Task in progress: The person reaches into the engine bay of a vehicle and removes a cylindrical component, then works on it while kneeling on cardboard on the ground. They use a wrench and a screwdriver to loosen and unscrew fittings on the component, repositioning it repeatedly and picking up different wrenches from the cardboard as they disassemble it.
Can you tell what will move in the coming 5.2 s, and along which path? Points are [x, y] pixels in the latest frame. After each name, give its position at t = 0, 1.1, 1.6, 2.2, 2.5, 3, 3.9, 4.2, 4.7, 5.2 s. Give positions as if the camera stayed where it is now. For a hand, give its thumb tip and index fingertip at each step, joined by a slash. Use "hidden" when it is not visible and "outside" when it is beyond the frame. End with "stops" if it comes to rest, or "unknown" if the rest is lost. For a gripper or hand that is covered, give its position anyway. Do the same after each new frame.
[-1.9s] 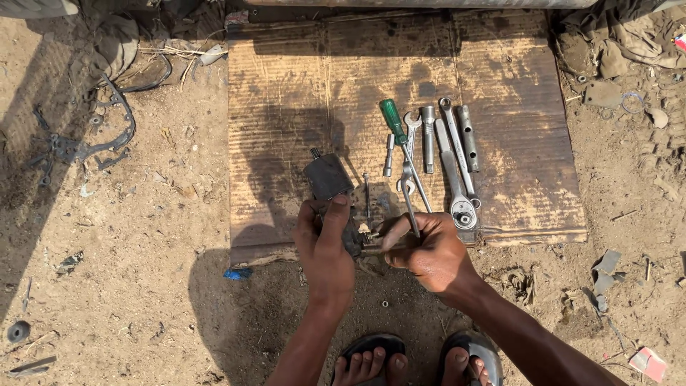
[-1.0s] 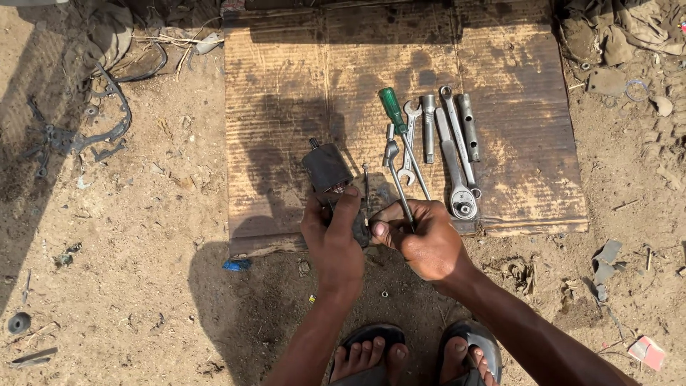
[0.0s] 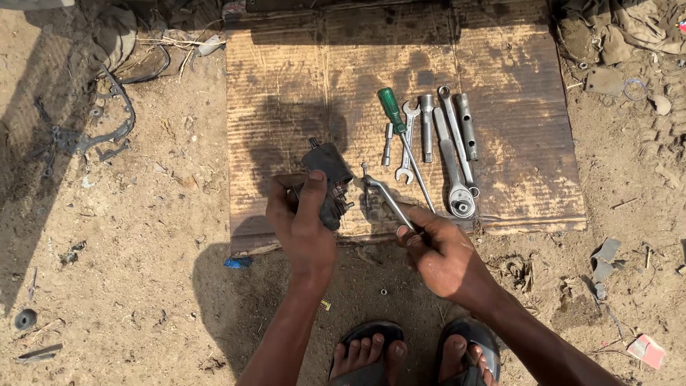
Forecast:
dark round motor end cap with brushes: [324, 206] [329, 222] [341, 209] [316, 203] [317, 214] [318, 202] [327, 218] [290, 188] [301, 213] [348, 216]
offset ring wrench: [405, 221] [403, 266] [426, 208] [407, 233] [412, 262] [416, 216] [427, 228] [377, 247] [403, 268] [422, 205]
left hand: [312, 180]/[316, 190] [303, 184]/[334, 188] [378, 213]/[367, 228] [290, 173]/[319, 171] [291, 174]/[315, 176] [346, 192]/[344, 203] [346, 208]/[340, 216] [267, 167]/[280, 168] [276, 181]/[302, 184] [368, 219]/[346, 225]
right hand: [399, 232]/[390, 212] [405, 286]/[388, 259] [442, 205]/[453, 203] [405, 256]/[396, 226] [430, 284]/[397, 254] [428, 227]/[446, 213] [453, 240]/[464, 236] [406, 299]/[398, 245] [409, 298]/[397, 256] [438, 205]/[426, 189]

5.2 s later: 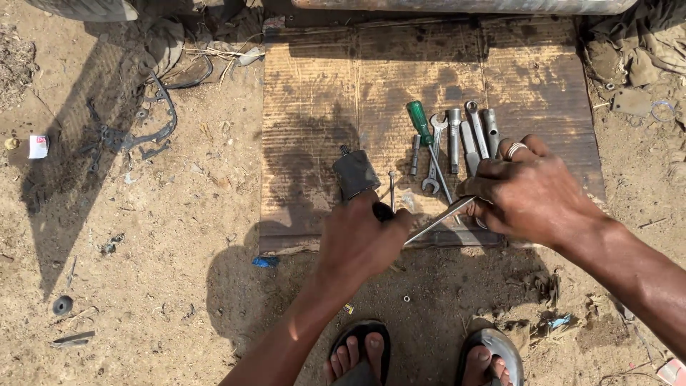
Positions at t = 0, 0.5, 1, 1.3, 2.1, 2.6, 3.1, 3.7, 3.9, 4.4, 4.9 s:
dark round motor end cap with brushes: [383, 213] [336, 167] [331, 188] [380, 235] [342, 207] [370, 264] [333, 212] [346, 214] [366, 227] [352, 179] [345, 178]
offset ring wrench: [456, 208] [423, 236] [421, 250] [445, 211] [420, 252] [432, 251] [410, 250] [433, 253] [448, 253] [438, 197] [444, 224]
left hand: [403, 217]/[379, 222] [317, 139]/[340, 144] [315, 157]/[336, 165] [394, 198]/[398, 215] [320, 178]/[334, 188] [389, 231]/[385, 245] [309, 186]/[327, 190] [331, 184]/[353, 193] [366, 185]/[387, 209] [340, 151]/[354, 159] [323, 154]/[337, 159]
right hand: [472, 208]/[460, 193] [431, 292]/[434, 247] [437, 287]/[438, 287] [475, 198]/[455, 187] [435, 286]/[424, 244] [478, 226]/[422, 230] [441, 282]/[436, 262] [457, 281]/[444, 252] [469, 264]/[450, 239] [460, 208]/[454, 197] [457, 247]/[453, 225]

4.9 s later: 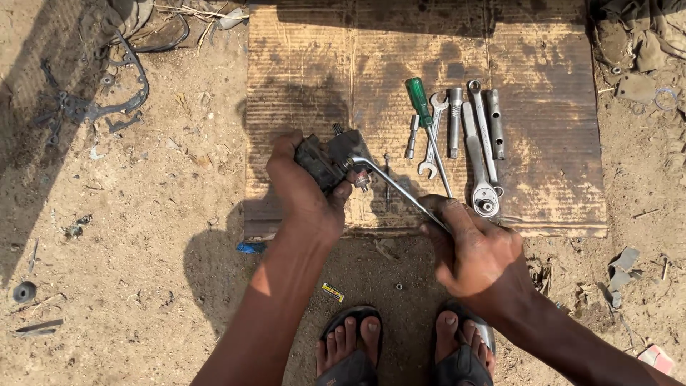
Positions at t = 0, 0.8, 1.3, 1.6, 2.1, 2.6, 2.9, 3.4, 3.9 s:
dark round motor end cap with brushes: [319, 164] [359, 197] [360, 198] [363, 200] [361, 201] [359, 201] [359, 201] [361, 205] [363, 212]
offset ring wrench: [423, 210] [420, 182] [423, 186] [412, 194] [433, 191] [432, 185] [441, 176] [434, 185] [429, 190]
left hand: [295, 138]/[311, 144] [349, 166]/[355, 164] [350, 162]/[361, 168] [356, 168]/[363, 168] [348, 165]/[361, 172] [351, 167]/[361, 173] [351, 169]/[356, 177] [351, 173]/[361, 179] [355, 179]/[366, 182]
right hand: [437, 234]/[433, 211] [395, 184]/[397, 210] [402, 218]/[393, 199] [411, 222]/[392, 202] [415, 220]/[395, 201] [400, 203]/[391, 190] [411, 212]/[399, 190] [399, 222]/[392, 201] [400, 223]/[396, 210]

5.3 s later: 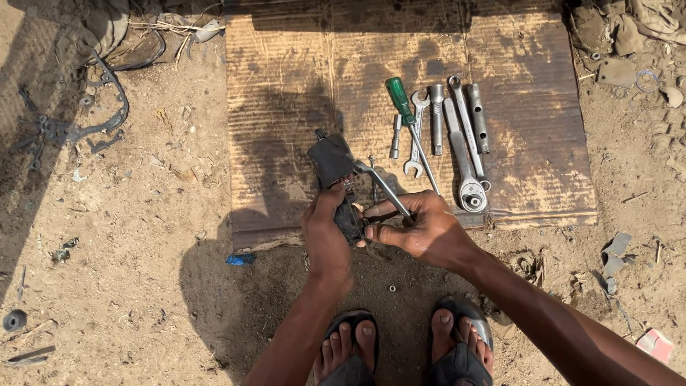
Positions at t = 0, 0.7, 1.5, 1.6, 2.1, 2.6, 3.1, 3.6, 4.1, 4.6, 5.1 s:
dark round motor end cap with brushes: [347, 220] [352, 226] [324, 230] [323, 230] [367, 217] [375, 222] [367, 222] [326, 173] [318, 105] [309, 112] [309, 112]
offset ring wrench: [403, 211] [409, 211] [428, 188] [419, 195] [419, 217] [439, 206] [406, 231] [437, 195] [437, 187] [431, 202] [431, 202]
black cylindrical motor housing: [332, 159] [332, 159] [332, 159] [332, 159] [332, 159] [332, 159] [332, 159] [332, 159] [332, 159] [331, 158] [334, 187]
steel armature with red windings: [345, 182] [345, 182] [345, 182] [345, 182] [345, 182] [345, 182] [345, 182] [345, 182] [345, 182] [343, 185] [345, 205]
left hand: [334, 190]/[352, 193] [345, 196]/[361, 206] [317, 201]/[331, 207] [316, 197]/[334, 207] [386, 218]/[369, 198] [393, 250]/[370, 194] [386, 245]/[358, 191] [353, 196]/[322, 144] [337, 131]/[302, 89] [356, 153]/[292, 140] [349, 168]/[298, 171]
right hand: [373, 239]/[370, 220] [382, 252]/[384, 229] [407, 228]/[408, 209] [398, 224]/[396, 205] [404, 223]/[400, 232] [435, 203]/[413, 200] [428, 222]/[416, 195] [432, 208]/[435, 181] [449, 197]/[436, 172] [416, 157]/[424, 147] [359, 244]/[369, 169]

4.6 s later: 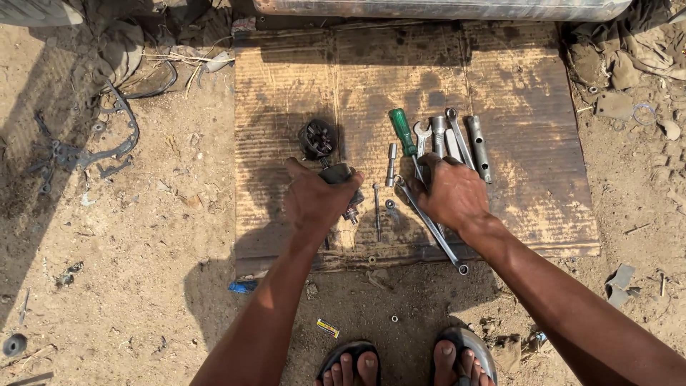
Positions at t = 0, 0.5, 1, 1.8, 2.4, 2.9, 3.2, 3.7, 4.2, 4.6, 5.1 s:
black cylindrical motor housing: [340, 184] [343, 213] [363, 250] [371, 237] [331, 268] [306, 246] [317, 243] [314, 243] [325, 242] [290, 238] [293, 238]
steel armature with red windings: [349, 210] [351, 229] [370, 253] hidden hidden [399, 197] stops
green-handled screwdriver: [413, 158] [413, 158] [413, 158] [413, 158] [413, 158] [413, 158] [413, 158] [413, 158] [414, 158] [443, 131] [407, 281]
left hand: [362, 179]/[300, 166] [356, 193]/[306, 196] [369, 206]/[378, 216] [394, 215]/[393, 220] [336, 217]/[356, 223] [341, 232]/[276, 199] [351, 252]/[305, 192] [316, 257]/[325, 215] [329, 267]/[324, 214] [309, 256]/[303, 202] [308, 258]/[309, 203]
right hand: [420, 183]/[428, 173] [365, 269]/[375, 195] [373, 287]/[384, 218] [399, 240]/[405, 226] [408, 267]/[410, 260] [420, 267]/[422, 266] [416, 272]/[418, 270] [428, 258]/[427, 257] [418, 171]/[439, 178] [460, 153]/[453, 153] [400, 262]/[389, 244]

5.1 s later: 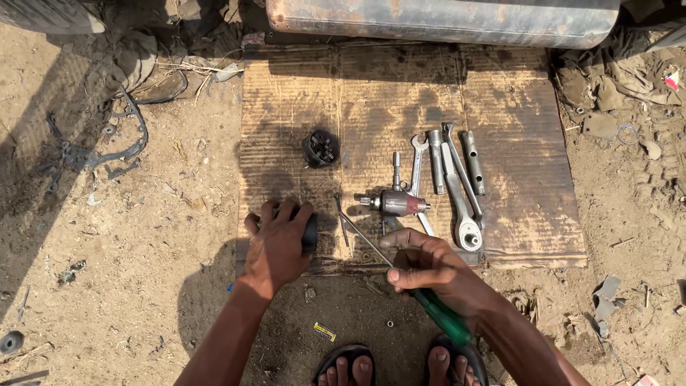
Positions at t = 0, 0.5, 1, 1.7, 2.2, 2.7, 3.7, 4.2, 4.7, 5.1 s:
black cylindrical motor housing: [300, 232] [302, 232] [304, 232] [303, 235] [305, 230] [306, 228] [310, 215] [313, 221] stops
green-handled screwdriver: [405, 278] [381, 277] [380, 261] [372, 260] [375, 250] [374, 270] [376, 248] [370, 271] [374, 260] [374, 272]
left hand: [308, 261]/[312, 207] [305, 261]/[311, 207] [303, 260]/[314, 210] [314, 268]/[317, 208] [302, 260]/[318, 211] [302, 256]/[318, 210] [305, 233]/[328, 197] [311, 253]/[325, 211] [311, 244]/[321, 199] [309, 246]/[323, 201]
right hand: [398, 263]/[388, 248] [372, 278]/[351, 263] [375, 270]/[364, 259] [379, 267]/[381, 275] [378, 260]/[365, 253] [375, 273]/[378, 282] [379, 262]/[374, 259] [375, 281]/[368, 273] [375, 276]/[361, 260] [367, 274]/[361, 268]

